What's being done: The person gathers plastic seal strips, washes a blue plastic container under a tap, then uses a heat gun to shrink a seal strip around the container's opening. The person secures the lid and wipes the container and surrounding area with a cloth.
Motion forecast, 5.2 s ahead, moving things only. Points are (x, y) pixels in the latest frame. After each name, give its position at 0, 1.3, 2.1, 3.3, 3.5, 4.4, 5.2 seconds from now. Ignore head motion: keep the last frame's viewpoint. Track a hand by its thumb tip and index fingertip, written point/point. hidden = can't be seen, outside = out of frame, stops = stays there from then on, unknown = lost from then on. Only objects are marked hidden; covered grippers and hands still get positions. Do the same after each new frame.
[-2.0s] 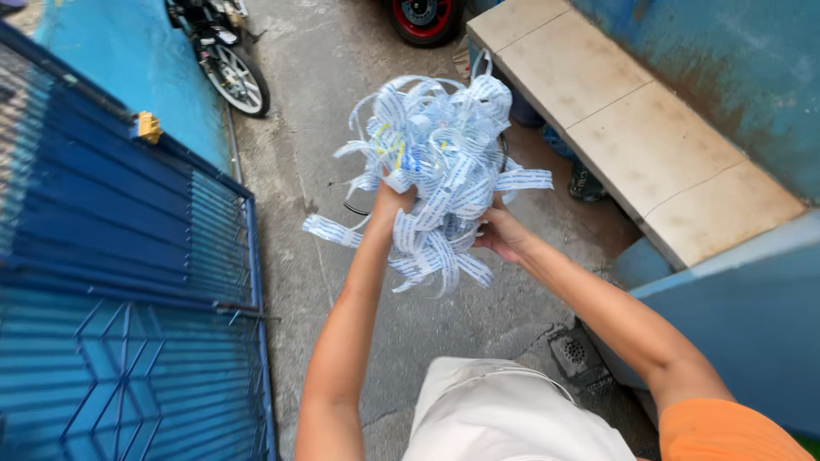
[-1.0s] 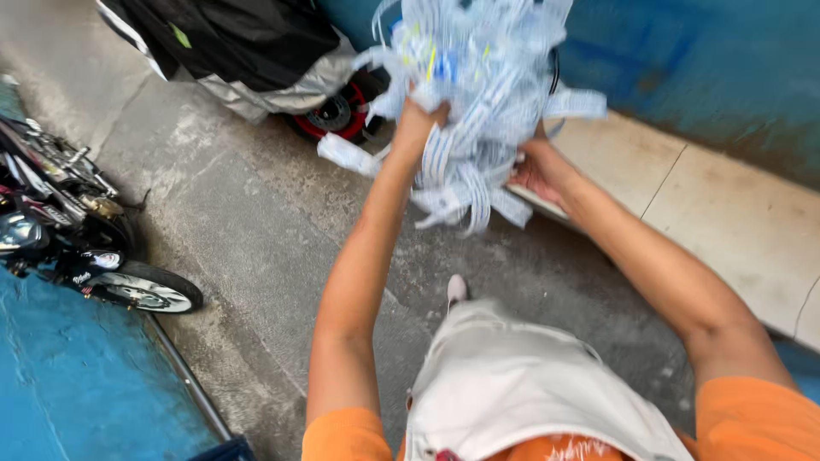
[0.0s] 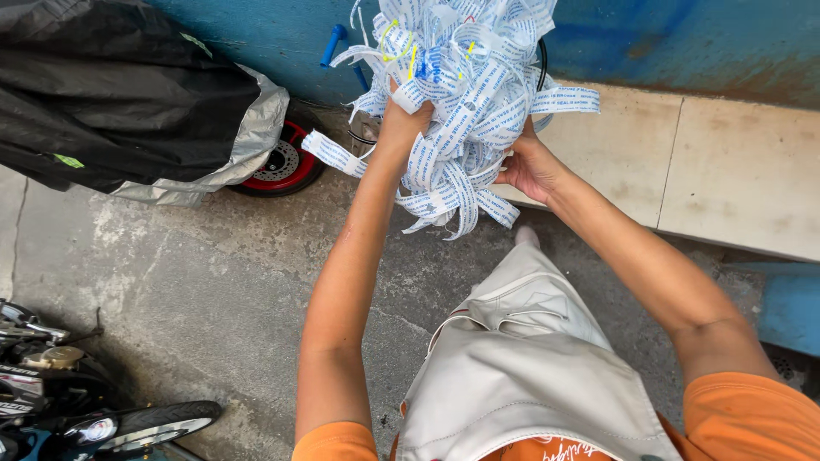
bunch of white and blue plastic seal strips: (461, 96) (492, 165) (502, 200) (463, 246) (462, 249) (453, 247) (452, 243)
left hand: (436, 93)/(415, 62) (482, 166)/(475, 132) (478, 206)/(480, 178) (458, 239)/(463, 235) (459, 241)/(461, 237) (460, 281)/(451, 258) (473, 271)/(472, 248)
right hand: (495, 134)/(509, 97) (525, 205)/(521, 179) (516, 246)/(537, 222) (471, 259)/(500, 233) (470, 263)/(496, 239) (456, 259)/(473, 230) (452, 259)/(474, 232)

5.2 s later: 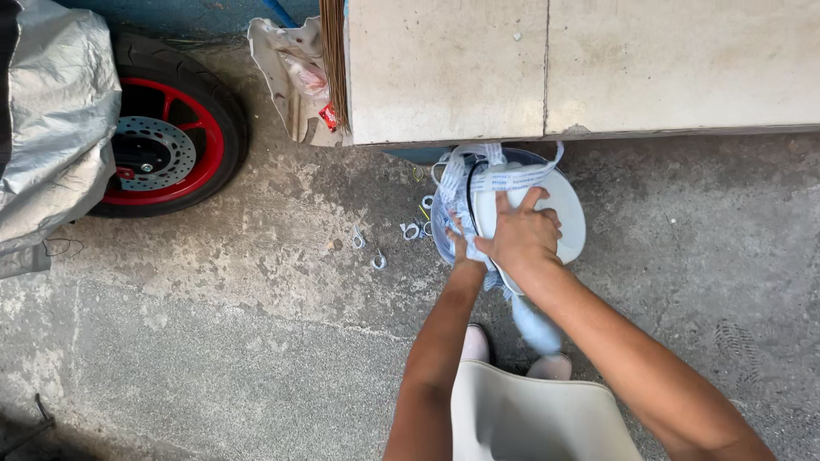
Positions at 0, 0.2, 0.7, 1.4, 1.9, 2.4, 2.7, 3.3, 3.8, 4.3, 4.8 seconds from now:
bunch of white and blue plastic seal strips: (468, 211) (476, 212) (507, 218) (472, 204) (472, 217) (485, 225) (489, 216) (498, 211) stops
white plastic basin: (532, 220) (557, 222) (596, 235) (577, 239) (576, 221) (619, 260) (660, 277) (778, 313) (806, 270) outside hidden
left hand: (509, 239)/(498, 202) (519, 221)/(510, 186) (523, 211)/(516, 182) (529, 264)/(524, 204) (542, 238)/(525, 222) (528, 247)/(518, 219) (530, 229)/(526, 202) (566, 245)/(566, 228) (563, 273)/(597, 252) (677, 129)/(633, 132) unknown
right hand: (477, 244)/(505, 185) (495, 239)/(534, 173) (559, 253)/(606, 189) (541, 242)/(589, 188) (568, 248)/(608, 201) (637, 248)/(658, 211) (704, 263)/(719, 235) outside outside unknown

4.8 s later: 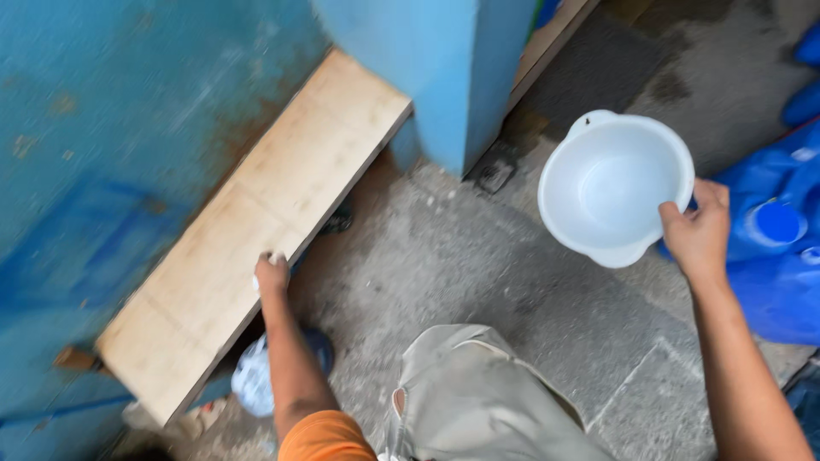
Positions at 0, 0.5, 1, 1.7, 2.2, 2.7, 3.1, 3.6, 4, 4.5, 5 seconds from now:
white plastic basin: (615, 188) (751, 40) outside outside outside outside outside outside outside outside outside
left hand: (284, 236)/(283, 237) (540, 85)/(533, 77) outside outside outside outside outside outside outside outside outside
right hand: (663, 203)/(674, 182) (814, 38)/outside outside outside outside outside outside outside outside outside outside

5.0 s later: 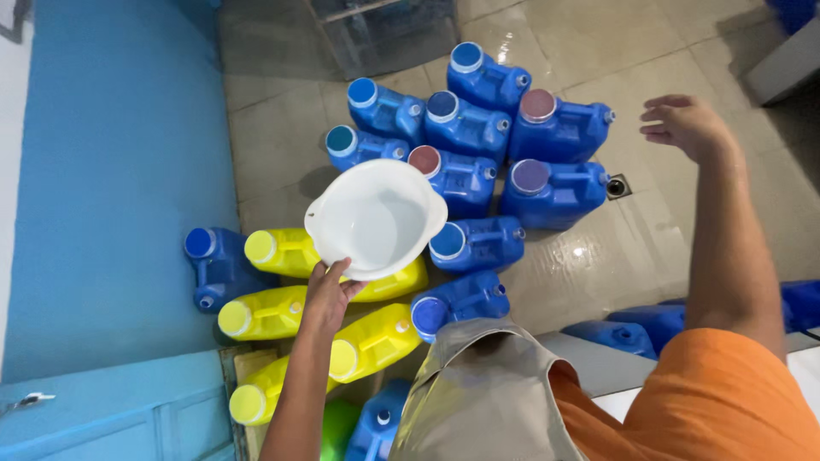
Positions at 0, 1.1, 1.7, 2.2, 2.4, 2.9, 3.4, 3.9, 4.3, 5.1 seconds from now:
white plastic basin: (375, 219) (442, 120) (469, 98) (573, 49) (638, 38) outside outside outside outside outside
left hand: (347, 261)/(343, 252) (426, 143)/(423, 136) (456, 114)/(446, 109) (546, 60)/(537, 53) (614, 38)/(608, 29) outside outside outside outside outside
right hand: (658, 116)/(648, 105) (638, 128)/(633, 123) (619, 49)/(614, 45) outside outside outside outside outside outside outside

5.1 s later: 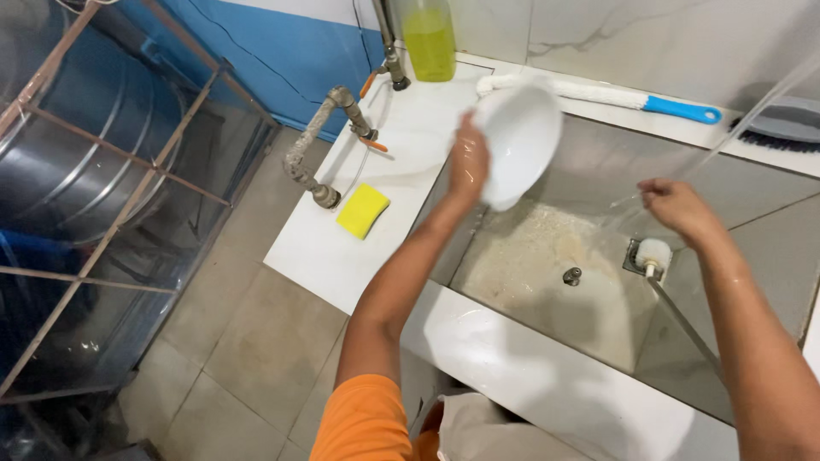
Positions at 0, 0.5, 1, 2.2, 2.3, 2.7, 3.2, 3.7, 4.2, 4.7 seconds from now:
white plastic basin: (515, 141) (455, 110) (440, 116) stops
blue plastic water container: (356, 189) (356, 189) (356, 189) (345, 219) (330, 226) (289, 259) (374, 352) (498, 405) (532, 421) outside
blue water container with purple lid: (395, 222) (395, 222) (395, 222) (399, 230) (389, 242) (348, 323) outside outside outside outside
dark blue round lid: hidden hidden (292, 153) (347, 185) (338, 192) (316, 251) (404, 383) (542, 437) (583, 445) outside
left hand: (482, 134)/(483, 108) (415, 119)/(422, 118) (221, 207)/(232, 197) (328, 220)/(324, 215) (314, 228)/(310, 221) (277, 262)/(279, 250) (361, 353)/(370, 341) (476, 406)/(489, 392) (510, 423)/(515, 409) outside/(537, 444)
right hand: (642, 193)/(637, 184) (503, 196)/(497, 190) (263, 160)/(260, 158) (381, 229)/(396, 229) (372, 242)/(388, 240) (348, 331)/(365, 323) outside outside outside outside

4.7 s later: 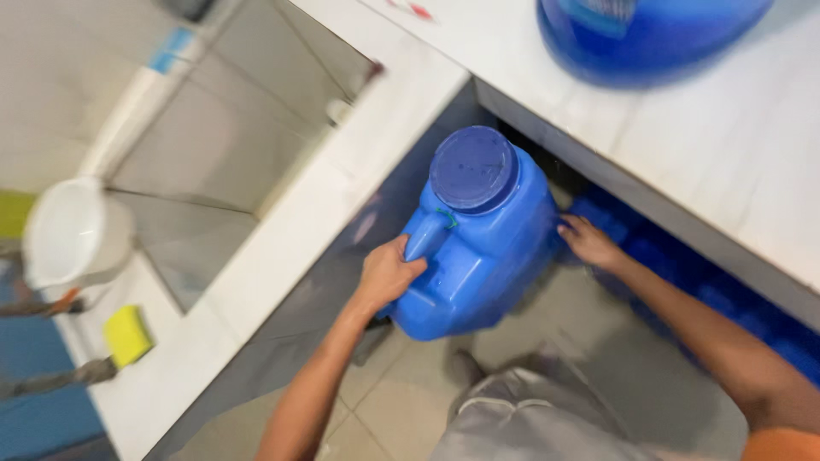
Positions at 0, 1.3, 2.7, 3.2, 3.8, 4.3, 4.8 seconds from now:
blue plastic water container: (471, 246) (258, 162) (298, 142) (299, 135) (269, 150) (265, 150) (283, 132)
dark blue round lid: (473, 169) (120, 95) (216, 45) (194, 21) outside outside outside
left hand: (421, 265)/(412, 257) (206, 166)/(202, 173) (264, 113)/(248, 113) (268, 104)/(251, 105) (230, 132)/(217, 145) (201, 129)/(204, 136) (215, 101)/(219, 100)
right hand: (556, 219)/(560, 206) (111, 17)/(121, 38) (251, 94)/(250, 86) (225, 76)/(239, 64) (326, 30)/outside (159, 52)/(168, 65) (134, 22)/(135, 39)

